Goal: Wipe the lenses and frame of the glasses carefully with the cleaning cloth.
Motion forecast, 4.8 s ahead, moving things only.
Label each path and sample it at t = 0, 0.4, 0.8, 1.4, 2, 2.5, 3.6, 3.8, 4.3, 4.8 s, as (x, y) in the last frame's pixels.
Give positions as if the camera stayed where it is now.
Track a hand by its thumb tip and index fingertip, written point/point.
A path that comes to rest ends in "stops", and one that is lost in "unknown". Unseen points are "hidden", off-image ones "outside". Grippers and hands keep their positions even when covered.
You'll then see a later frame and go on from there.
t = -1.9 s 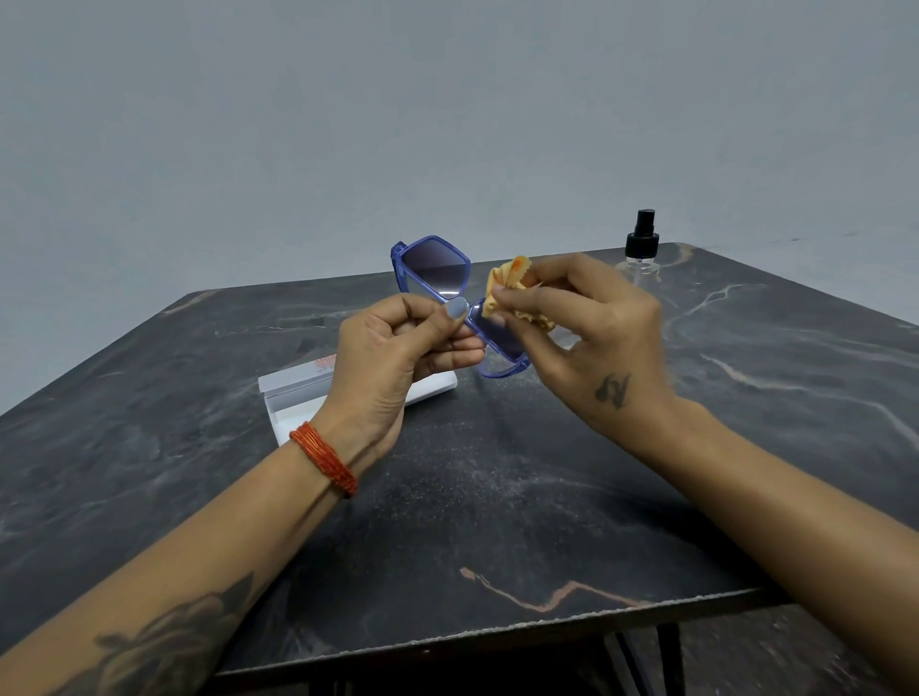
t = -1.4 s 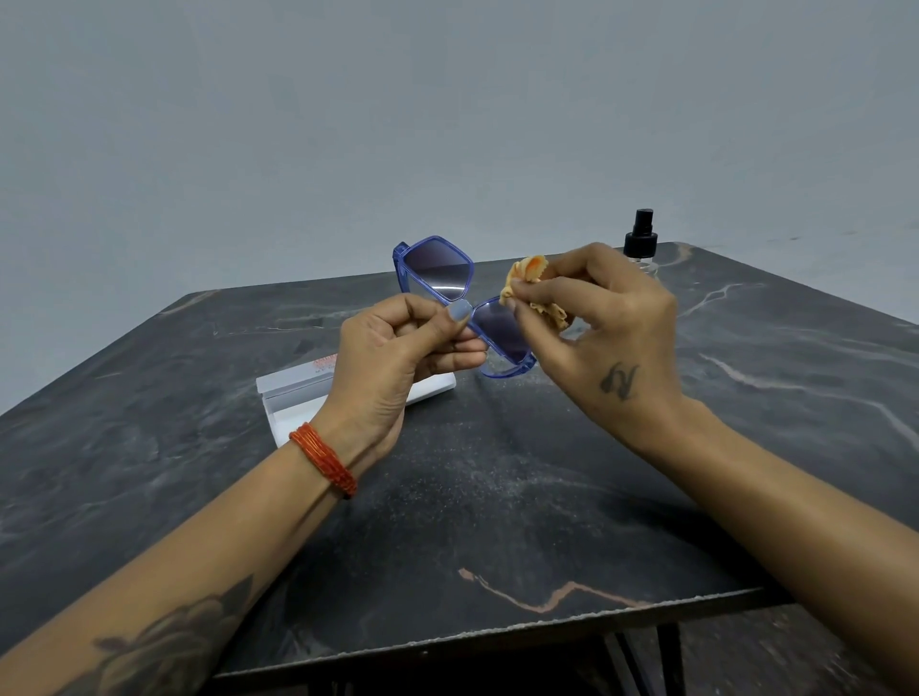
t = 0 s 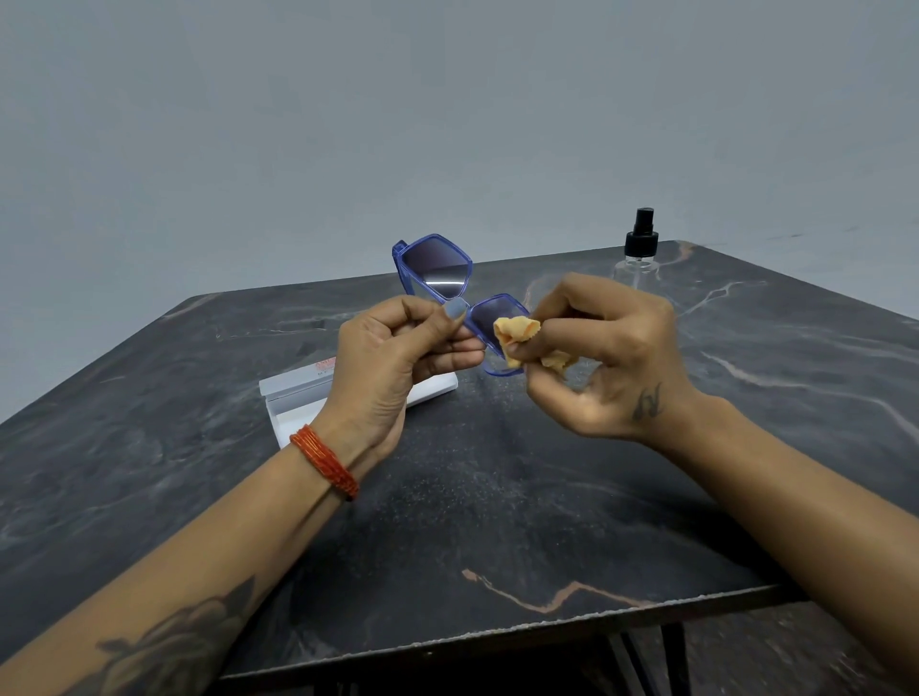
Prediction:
blue sunglasses: (462, 301) (465, 301) (463, 303) (458, 291) (465, 300) (464, 302) (427, 260) (422, 259) (434, 275) (436, 280)
yellow cleaning cloth: (523, 340) (531, 279) (518, 320) (490, 303) (537, 297) (500, 312) (552, 273) (520, 282) (520, 315) (544, 331)
left hand: (462, 308)/(460, 324) (464, 306)/(462, 322) (464, 307)/(461, 321) (469, 311)/(470, 320) (462, 306)/(462, 321) (461, 309)/(464, 322) (417, 275)/(419, 287) (409, 274)/(415, 284) (418, 287)/(428, 294) (409, 285)/(419, 292)
right hand: (530, 344)/(520, 353) (523, 294)/(520, 278) (519, 333)/(508, 334) (495, 320)/(483, 310) (551, 295)/(540, 281) (519, 292)/(490, 279) (567, 254)/(549, 248) (522, 285)/(525, 239) (509, 325)/(510, 293) (531, 331)/(538, 309)

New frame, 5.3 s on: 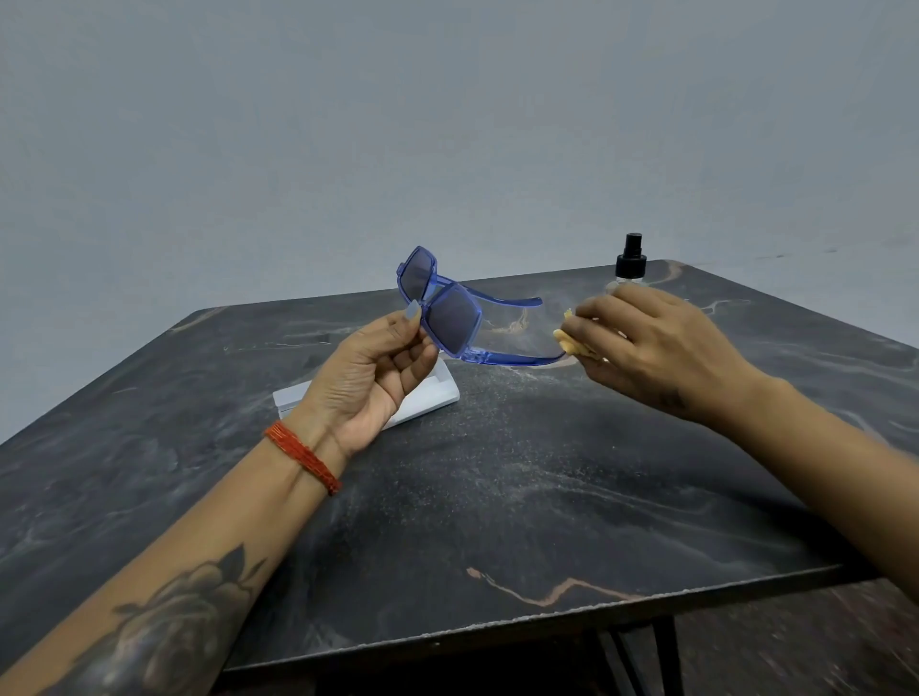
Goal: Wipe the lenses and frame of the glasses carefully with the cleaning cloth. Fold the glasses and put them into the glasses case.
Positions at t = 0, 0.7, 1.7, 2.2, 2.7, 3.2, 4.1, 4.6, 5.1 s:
blue sunglasses: (449, 307) (453, 335) (457, 342) (451, 331) (413, 288) (429, 299) (489, 339) (500, 368) (518, 381)
yellow cleaning cloth: (574, 342) (468, 268) (543, 314) (581, 310) (544, 413) (513, 469) (534, 476) stops
left hand: (420, 316)/(432, 317) (433, 330)/(451, 332) (440, 338)/(458, 339) (435, 332)/(445, 333) (395, 304)/(409, 301) (416, 316)/(422, 317) (410, 304)/(433, 308) (434, 342)/(449, 337) (469, 372)/(473, 363)
right hand: (571, 330)/(575, 318) (465, 283)/(454, 251) (520, 325)/(538, 332) (569, 310)/(570, 307) (542, 439)/(531, 408) (535, 468)/(507, 436) (557, 300)/(568, 262) (543, 357)/(528, 328) (573, 355)/(545, 361)

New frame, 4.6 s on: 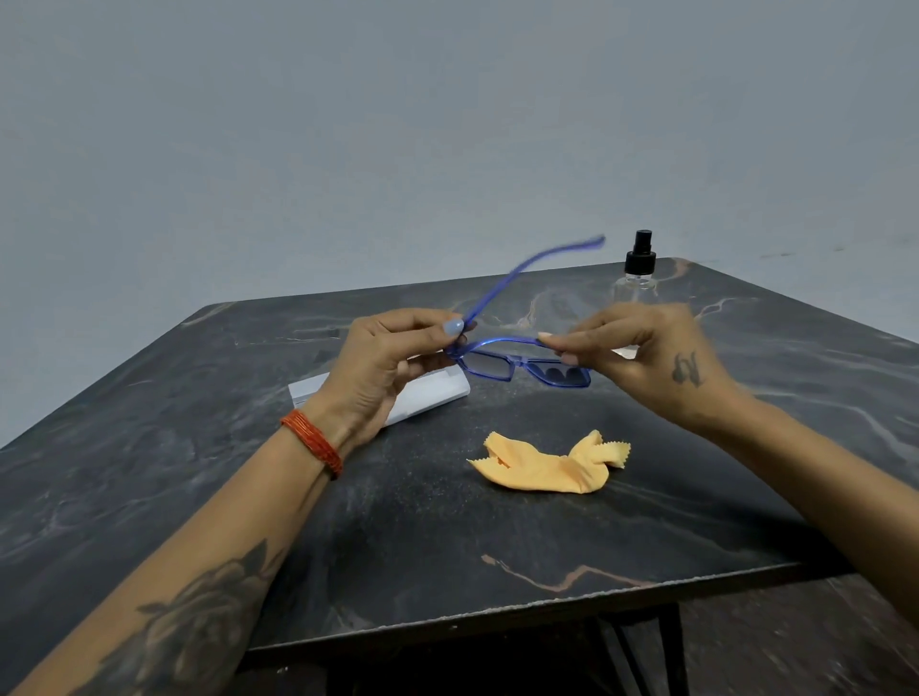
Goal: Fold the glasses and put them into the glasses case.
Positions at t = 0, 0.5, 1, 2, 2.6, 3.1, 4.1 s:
blue sunglasses: (520, 359) (536, 373) (536, 368) (542, 409) stops
yellow cleaning cloth: (549, 466) (549, 466) (549, 466) (549, 466) (549, 466) (550, 469) (540, 483)
left hand: (455, 333)/(469, 329) (488, 364)/(492, 354) (482, 372)/(491, 370) (478, 442)/(486, 440) (504, 424)/(532, 414) (511, 458)/(509, 447) (453, 470)/(448, 475)
right hand: (559, 350)/(545, 320) (589, 347)/(562, 353) (582, 383)/(567, 372) (601, 418)/(585, 424) (593, 395)/(590, 418) (614, 457)/(610, 451) (621, 463)/(612, 454)

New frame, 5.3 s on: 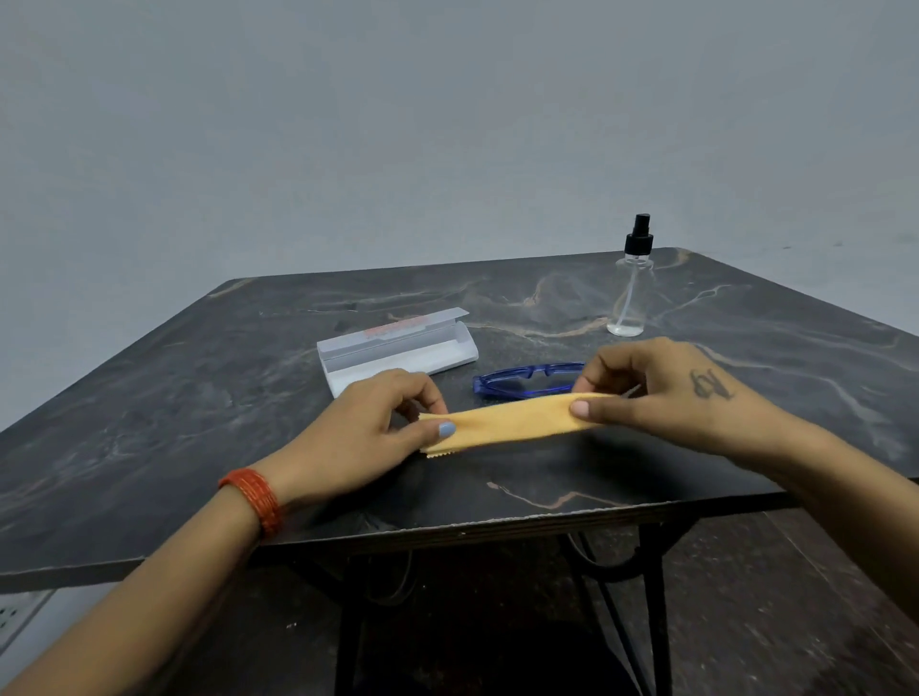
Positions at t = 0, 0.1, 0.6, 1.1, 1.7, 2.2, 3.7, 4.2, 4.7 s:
blue sunglasses: (533, 380) (533, 380) (533, 380) (533, 380) (533, 380) (533, 380) (533, 380) (544, 380) (544, 358)
yellow cleaning cloth: (511, 422) (490, 392) (410, 347) (396, 342) (401, 357) (388, 362) (406, 353) stops
translucent plastic glasses case: (398, 350) (398, 350) (398, 350) (398, 350) (384, 350) (373, 353) (406, 341) stops
left hand: (461, 424)/(449, 421) (438, 400)/(426, 397) (366, 350)/(355, 349) (356, 348)/(347, 346) (359, 359)/(344, 356) (354, 357)/(343, 352) (339, 301)/(346, 321) (341, 301)/(348, 322) (346, 298)/(354, 322)
right hand: (567, 409)/(576, 408) (548, 381)/(553, 378) (462, 335)/(465, 326) (436, 328)/(446, 323) (457, 321)/(455, 324) (436, 342)/(417, 338) (470, 315)/(467, 289) (582, 375)/(609, 388) (585, 344)/(586, 340)

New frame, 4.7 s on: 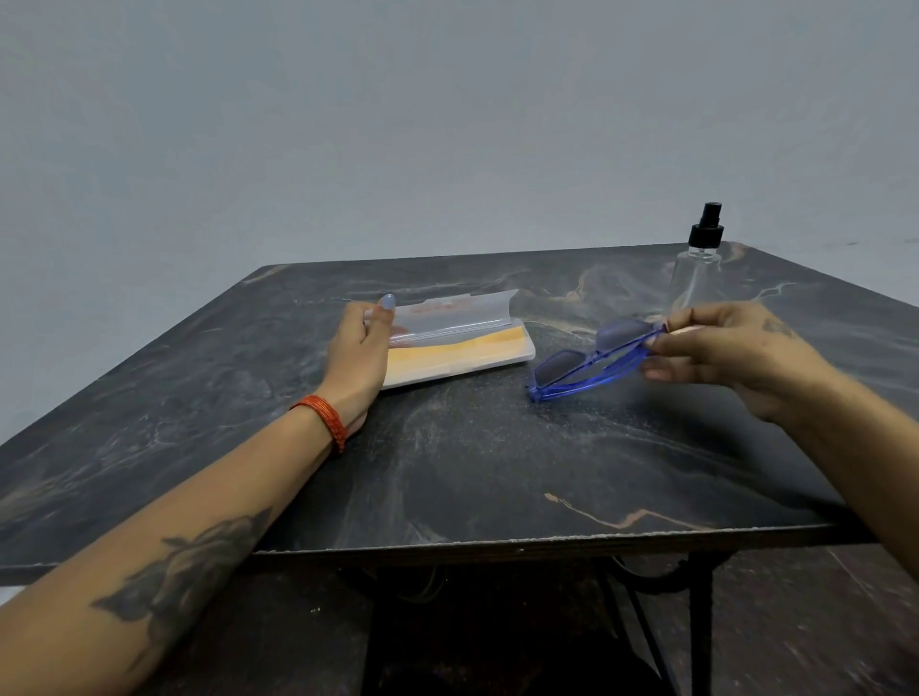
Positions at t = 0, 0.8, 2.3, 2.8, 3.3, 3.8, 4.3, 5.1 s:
blue sunglasses: (595, 360) (453, 307) (458, 350) (458, 350) hidden hidden hidden hidden
translucent plastic glasses case: (455, 339) (445, 342) (453, 350) (463, 348) (461, 358) (458, 360) (453, 363) (461, 360)
left hand: (387, 291)/(395, 316) (387, 285)/(392, 310) (391, 283)/(396, 313) (404, 305)/(409, 321) (422, 353)/(424, 338) (423, 372)/(439, 339) (419, 375)/(434, 339) (423, 370)/(425, 326)
right hand: (647, 348)/(649, 344) (433, 256)/(415, 258) (431, 305)/(402, 304) (487, 364)/(480, 305) (487, 340)/(495, 335) (489, 350)/(485, 321) (486, 354)/(483, 328) (499, 351)/(517, 311)

